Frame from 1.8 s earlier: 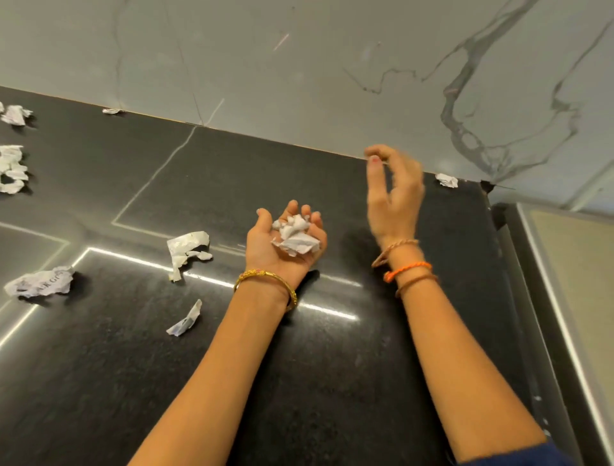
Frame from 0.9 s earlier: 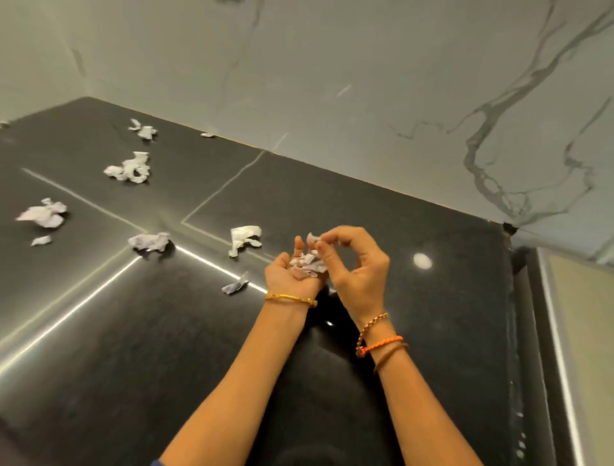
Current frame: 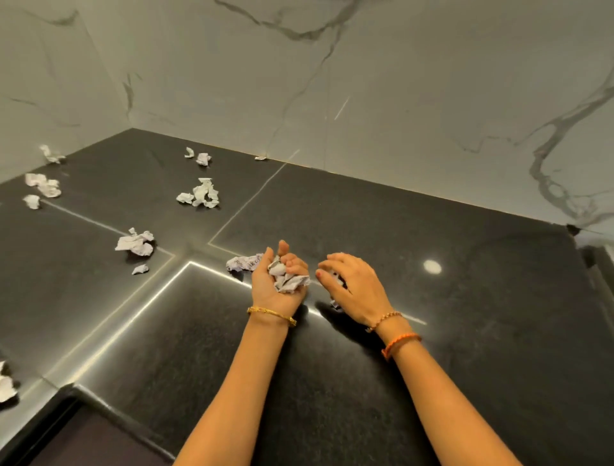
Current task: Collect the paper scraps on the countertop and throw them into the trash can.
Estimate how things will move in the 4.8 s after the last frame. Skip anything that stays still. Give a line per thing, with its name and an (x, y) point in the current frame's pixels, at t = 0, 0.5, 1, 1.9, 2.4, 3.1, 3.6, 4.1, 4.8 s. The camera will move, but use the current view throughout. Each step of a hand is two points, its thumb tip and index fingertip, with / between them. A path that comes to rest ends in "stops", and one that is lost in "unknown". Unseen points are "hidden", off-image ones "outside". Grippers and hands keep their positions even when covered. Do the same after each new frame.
bunch of crumpled paper scraps: (287, 276) (282, 280) (263, 287) (138, 321) outside (19, 339) (59, 267) (63, 254) (80, 254)
torn white paper scrap: (338, 281) (365, 260) hidden hidden hidden hidden hidden hidden hidden
crumpled pinkish paper scrap: (135, 242) (135, 242) (135, 242) (135, 242) (135, 242) (135, 242) (135, 242) (137, 259) hidden
left hand: (274, 247)/(286, 245) (264, 257)/(275, 249) (254, 258)/(275, 246) (127, 293)/(133, 280) outside outside (47, 242)/(52, 243) (48, 233)/(61, 228) (59, 227)/(93, 220)
right hand: (318, 271)/(316, 267) (341, 246)/(338, 270) (257, 267)/(250, 233) (139, 306)/(138, 302) (30, 363)/(5, 339) (10, 320)/outside (79, 253)/(77, 229) (106, 259)/(130, 259) (69, 228)/(75, 235)

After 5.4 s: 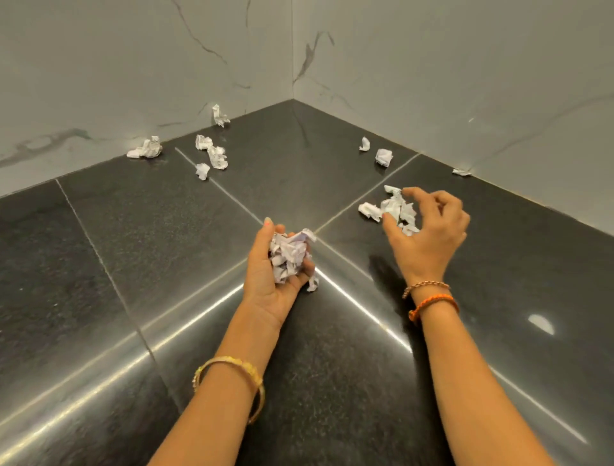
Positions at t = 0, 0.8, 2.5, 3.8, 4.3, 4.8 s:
bunch of crumpled paper scraps: (289, 255) (312, 208) (280, 214) hidden outside outside
tiny white paper scrap: (313, 283) (313, 283) (354, 239) hidden hidden hidden
left hand: (278, 216)/(288, 231) (293, 184)/(312, 188) (263, 188)/(277, 193) unknown
right hand: (384, 211)/(402, 188) (381, 169)/(381, 188) (339, 211)/(349, 234) unknown

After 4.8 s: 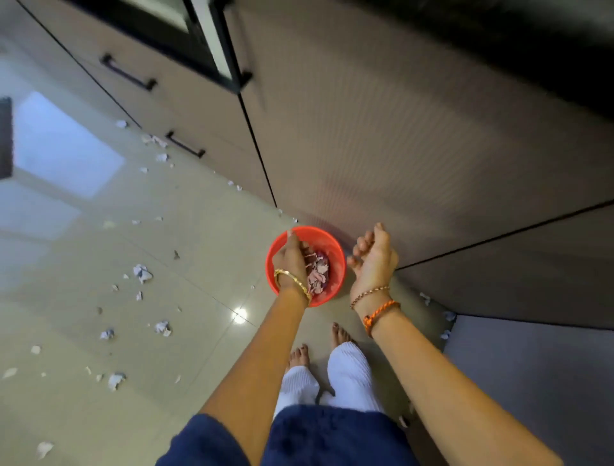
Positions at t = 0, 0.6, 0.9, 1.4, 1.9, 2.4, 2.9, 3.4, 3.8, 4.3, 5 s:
left hand: (293, 231)/(310, 246) outside outside outside outside outside outside outside outside outside outside

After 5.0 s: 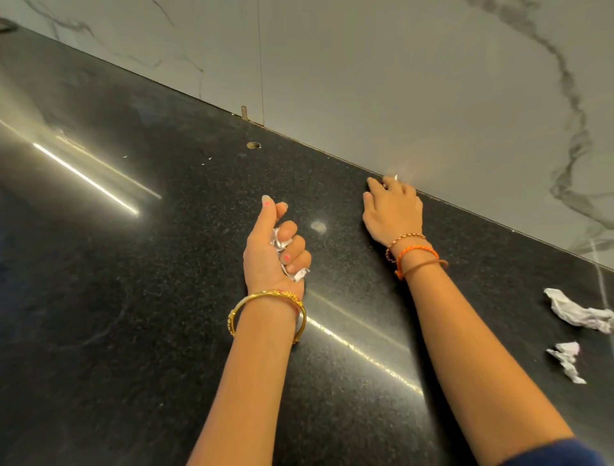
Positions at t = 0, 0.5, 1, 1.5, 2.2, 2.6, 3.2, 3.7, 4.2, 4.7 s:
long crumpled paper scrap: (290, 261) (409, 311) (515, 400) (504, 389) (540, 426) hidden hidden hidden hidden hidden
crumpled white paper scrap: (579, 312) (579, 312) (579, 312) (579, 312) outside hidden hidden hidden hidden hidden
left hand: (267, 197)/(286, 207) (393, 236)/(428, 253) (508, 308)/(549, 346) (505, 298)/(535, 329) (552, 335)/(608, 359) (568, 375)/outside outside outside outside outside
right hand: (371, 189)/(375, 175) (448, 311)/(461, 277) outside (540, 325)/(558, 299) outside outside outside outside outside outside

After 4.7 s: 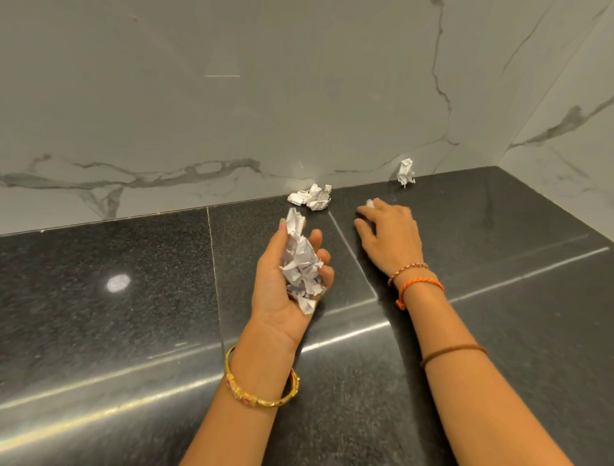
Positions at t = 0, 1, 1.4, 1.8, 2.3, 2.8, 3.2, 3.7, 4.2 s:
bunch of crumpled paper scraps: (301, 266) (281, 260) (276, 260) (273, 256) (296, 270) outside outside stops
left hand: (287, 220)/(307, 221) (257, 226)/(276, 218) (255, 219)/(273, 216) (259, 208)/(294, 214) (289, 224)/(300, 228) (600, 317)/outside (612, 294)/outside (613, 294)/outside outside
right hand: (357, 215)/(357, 205) (305, 201)/(308, 176) (314, 192)/(307, 200) (281, 254)/(263, 223) (425, 244)/(432, 229) outside outside outside outside

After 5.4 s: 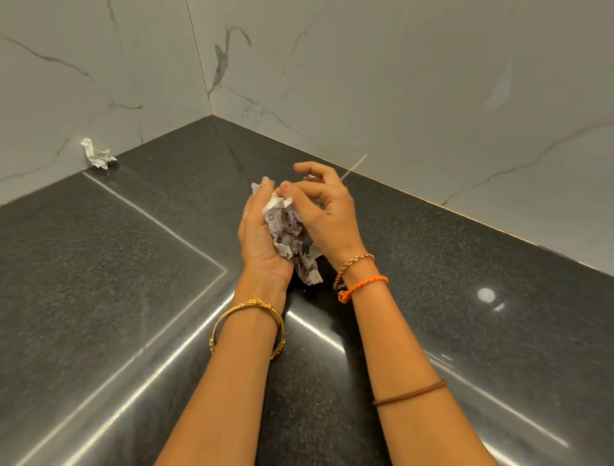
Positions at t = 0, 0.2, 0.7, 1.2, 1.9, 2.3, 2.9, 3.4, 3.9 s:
bunch of crumpled paper scraps: (289, 229) (295, 229) (255, 224) (271, 215) (249, 219) (246, 218) (218, 279) outside outside
left hand: (271, 178)/(282, 186) (287, 177)/(288, 186) (235, 187)/(242, 197) (258, 172)/(277, 172) (229, 182)/(239, 199) (223, 182)/(235, 195) (217, 226)/(232, 216) outside outside
right hand: (281, 182)/(273, 191) (300, 189)/(295, 174) (292, 268)/(288, 241) (281, 202)/(276, 177) (290, 194)/(307, 162) (300, 167)/(297, 165) (224, 274)/(212, 206) (134, 335)/(112, 322) (63, 185)/(74, 158)

